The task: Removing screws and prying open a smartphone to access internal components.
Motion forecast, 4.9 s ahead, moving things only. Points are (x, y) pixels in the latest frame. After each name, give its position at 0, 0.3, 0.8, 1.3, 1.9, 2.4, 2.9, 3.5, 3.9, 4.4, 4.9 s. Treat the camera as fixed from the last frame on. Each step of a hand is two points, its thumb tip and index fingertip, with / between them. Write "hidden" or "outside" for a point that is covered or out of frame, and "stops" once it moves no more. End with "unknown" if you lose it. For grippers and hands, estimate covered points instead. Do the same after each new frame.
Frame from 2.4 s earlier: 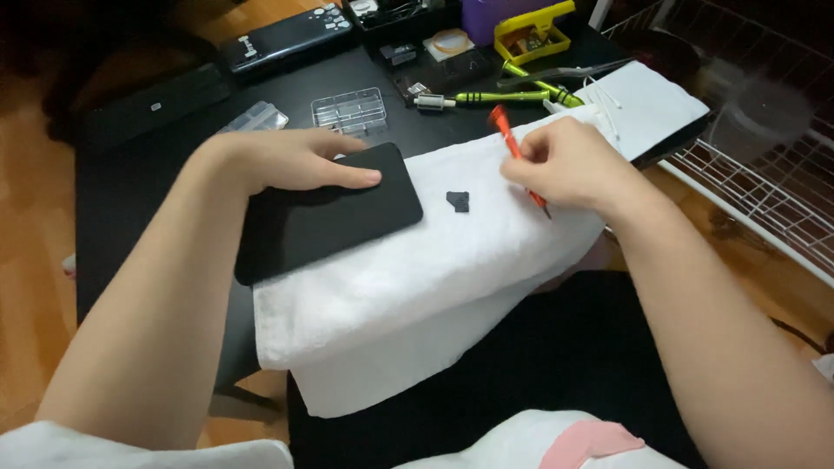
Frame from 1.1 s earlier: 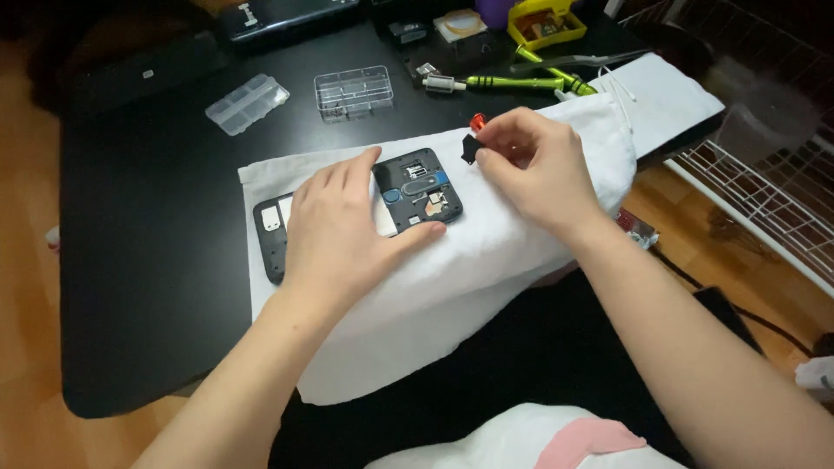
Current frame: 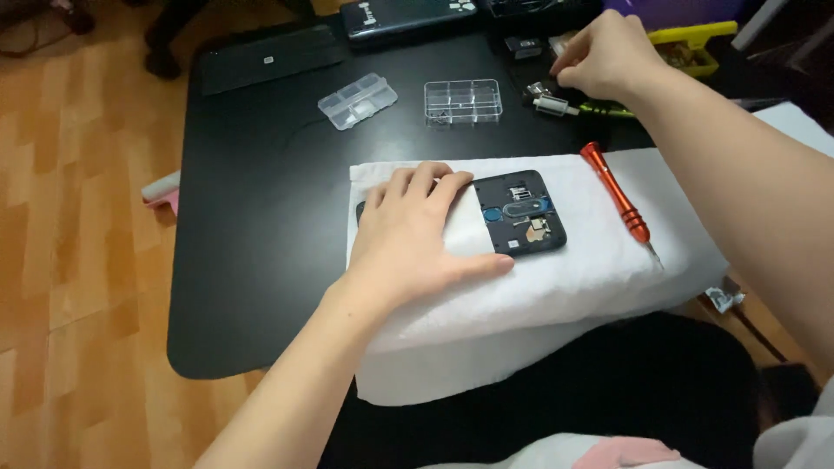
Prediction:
smartphone with back removed: (467, 219) (467, 221) (449, 229) (461, 231) (446, 205) (519, 181) (518, 187) (517, 185) (519, 183) stops
long metal tweezers: (753, 102) (753, 102) (753, 102) (717, 75) outside outside hidden outside outside outside (790, 22)
left hand: (509, 264)/(470, 181) (529, 283)/(478, 179) (571, 250)/(516, 178) (531, 216)/(509, 151) (493, 169)/(489, 121) (496, 201)/(527, 181) (497, 209)/(505, 187) (498, 206)/(507, 191) (502, 206)/(508, 190) (501, 204)/(507, 189) (501, 200)/(504, 185)
right hand: (560, 73)/(552, 74) (673, 69)/(659, 60) (745, 128)/(740, 117) (734, 82)/(735, 73) (710, 114)/(745, 107) (691, 120)/(704, 119) (619, 142)/(646, 141) (610, 157)/(632, 154) (621, 154)/(640, 153) (615, 148)/(633, 148) (568, 135)/(594, 145)

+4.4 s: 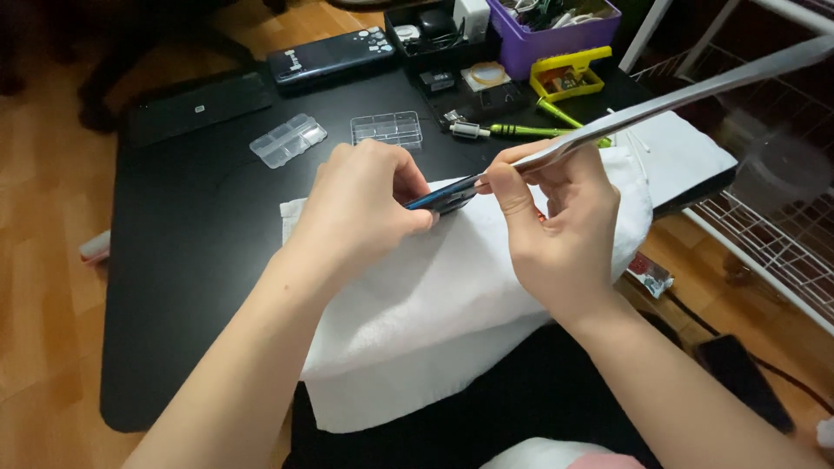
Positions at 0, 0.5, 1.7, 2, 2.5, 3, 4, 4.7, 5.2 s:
smartphone with back removed: (433, 199) (430, 199) (414, 203) (405, 209) (378, 222) (373, 224) (361, 200) (401, 243) (466, 242)
red precision screwdriver: (538, 212) (538, 212) (538, 212) (538, 212) (538, 212) (538, 212) (538, 212) (538, 212) (571, 196)
long metal tweezers: (645, 111) (539, 72) (662, 138) (662, 127) stops
left hand: (423, 223)/(427, 209) (422, 219)/(423, 205) (421, 201)/(414, 194) (424, 200)/(415, 194) (416, 197)/(409, 184) (413, 199)/(408, 181) (411, 170)/(395, 149) (413, 191)/(396, 184) (484, 283)/(424, 190)
right hand: (497, 165)/(511, 164) (457, 159)/(479, 164) (650, 146)/(660, 153) (460, 155)/(443, 134) (413, 172)/(411, 171) (410, 163)/(404, 167) (502, 94)/(502, 91) (514, 187)/(512, 168) (523, 202)/(521, 195)

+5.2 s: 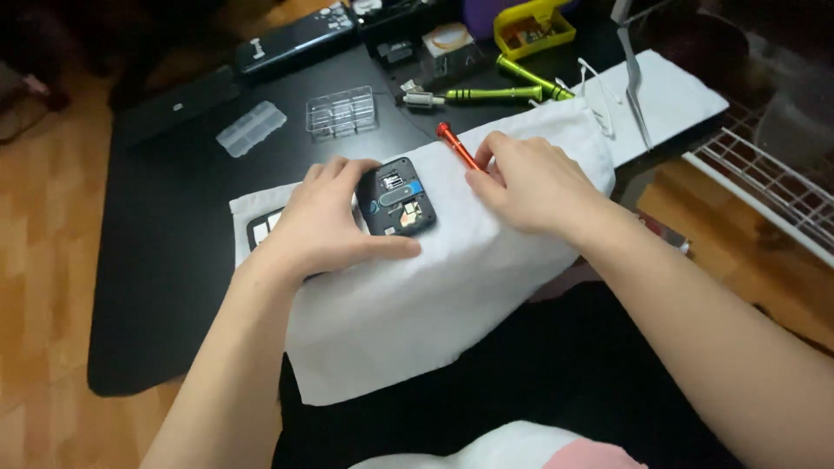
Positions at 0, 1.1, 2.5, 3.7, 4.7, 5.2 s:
smartphone with back removed: (358, 214) (418, 236) (307, 317) (307, 317) (302, 326) (295, 335)
red precision screwdriver: (474, 164) (521, 191) (500, 273) (679, 194) (410, 284) (459, 229)
left hand: (421, 257)/(374, 170) (468, 306)/(420, 217) (177, 224)/(123, 224) (139, 328)/(126, 347) (342, 308)/(287, 250) (364, 276)/(322, 222)
right hand: (474, 176)/(480, 170) (521, 252)/(528, 236) (492, 153)/(484, 168) (648, 131)/(684, 126) (398, 218)/(414, 197) (450, 142)/(418, 149)

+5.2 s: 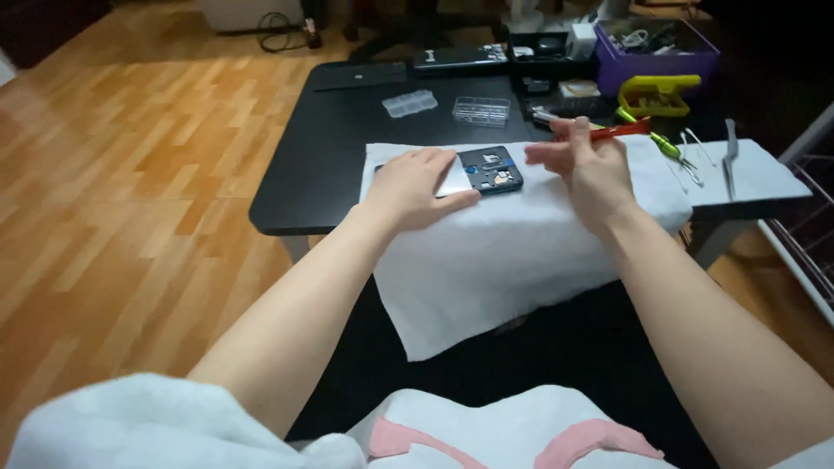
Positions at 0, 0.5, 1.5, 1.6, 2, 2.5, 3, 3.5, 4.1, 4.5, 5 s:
smartphone with back removed: (459, 176) (461, 171) (465, 179) (467, 176) (457, 166) (459, 169) (466, 168) (476, 174) stops
red precision screwdriver: (606, 132) (595, 134) (599, 132) (602, 133) (616, 120) (622, 120) (615, 139) (606, 147) (614, 144) (613, 139) (619, 133)
left hand: (483, 192)/(454, 156) (473, 166)/(455, 166) (480, 215)/(457, 152) (480, 217)/(462, 145) (467, 206)/(486, 129) (467, 211)/(489, 132) (473, 213)/(494, 125) (493, 221)/(497, 141) (498, 215)/(497, 154) (496, 219)/(499, 151) (493, 221)/(500, 139)
right hand: (583, 116)/(550, 122) (586, 120)/(570, 136) (589, 116)/(577, 130) (594, 118)/(581, 128) (610, 102)/(591, 117) (614, 100)/(593, 114) (607, 121)/(590, 130) (593, 132)/(580, 139) (600, 132)/(583, 139) (600, 125)/(585, 132) (608, 119)/(592, 125)

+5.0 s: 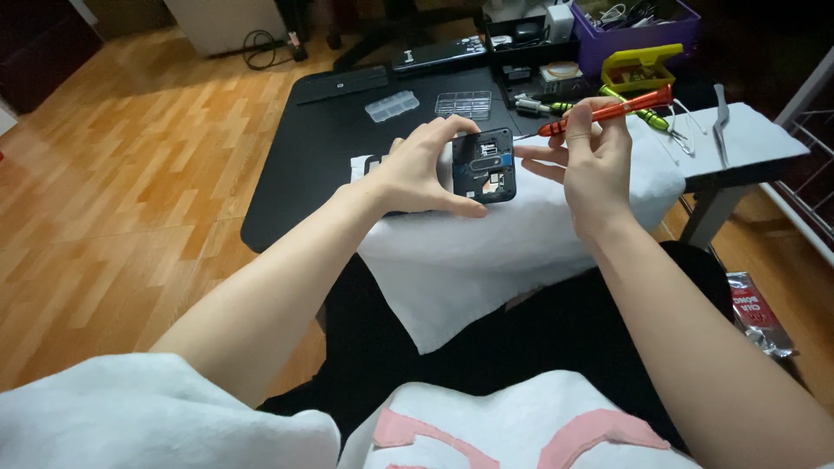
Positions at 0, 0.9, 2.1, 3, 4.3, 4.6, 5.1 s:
smartphone with back removed: (450, 169) (435, 166) (436, 165) (460, 173) (443, 170) (444, 171) (449, 152)
red precision screwdriver: (597, 113) (589, 97) (566, 138) (552, 157) (540, 164) (552, 156) (578, 132)
left hand: (481, 216)/(480, 132) (459, 181)/(472, 130) (462, 197)/(473, 124) (467, 199)/(477, 171) (473, 176)/(472, 158) (475, 177)/(473, 159) (475, 183)/(474, 87)
right hand: (583, 100)/(570, 108) (574, 80)/(561, 97) (566, 116)/(542, 132) (523, 174)/(519, 141) (514, 182)/(526, 157) (515, 165)/(533, 146) (517, 148)/(551, 123)

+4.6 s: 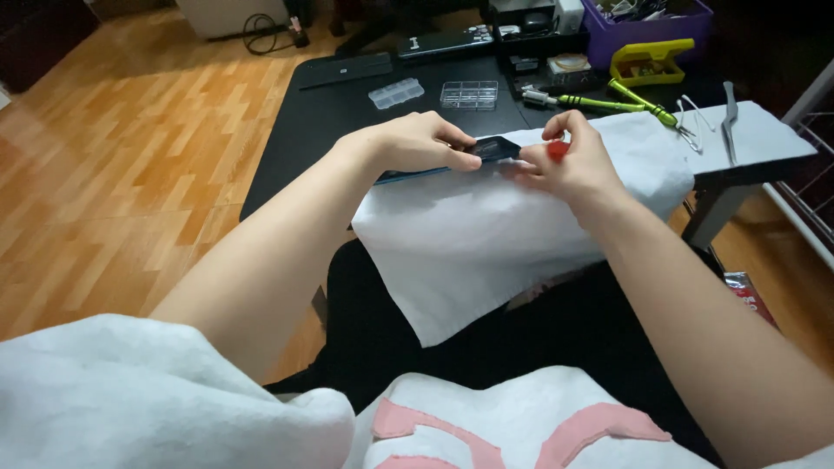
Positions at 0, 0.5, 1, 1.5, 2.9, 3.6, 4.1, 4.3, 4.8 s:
smartphone with back removed: (450, 158) (455, 138) (447, 103) (459, 137) (466, 125) (451, 145) (441, 149) (439, 148) (434, 148)
red precision screwdriver: (559, 146) (587, 121) (528, 99) (543, 120) (565, 145) (527, 143) (492, 132) (491, 126) (484, 120)
left hand: (481, 165)/(479, 147) (481, 171)/(483, 73) (474, 127)/(412, 82) (473, 147)/(464, 116) (472, 182)/(488, 138) (467, 172)/(447, 123) (457, 166)/(448, 108) (460, 159)/(443, 108) (463, 158)/(434, 106)
right hand: (522, 154)/(540, 135) (525, 136)/(560, 111) (505, 108)/(511, 98) (502, 107)/(529, 92) (515, 141)/(538, 118) (472, 153)/(493, 120) (449, 159)/(459, 122) (444, 157)/(455, 120) (434, 155)/(444, 119)

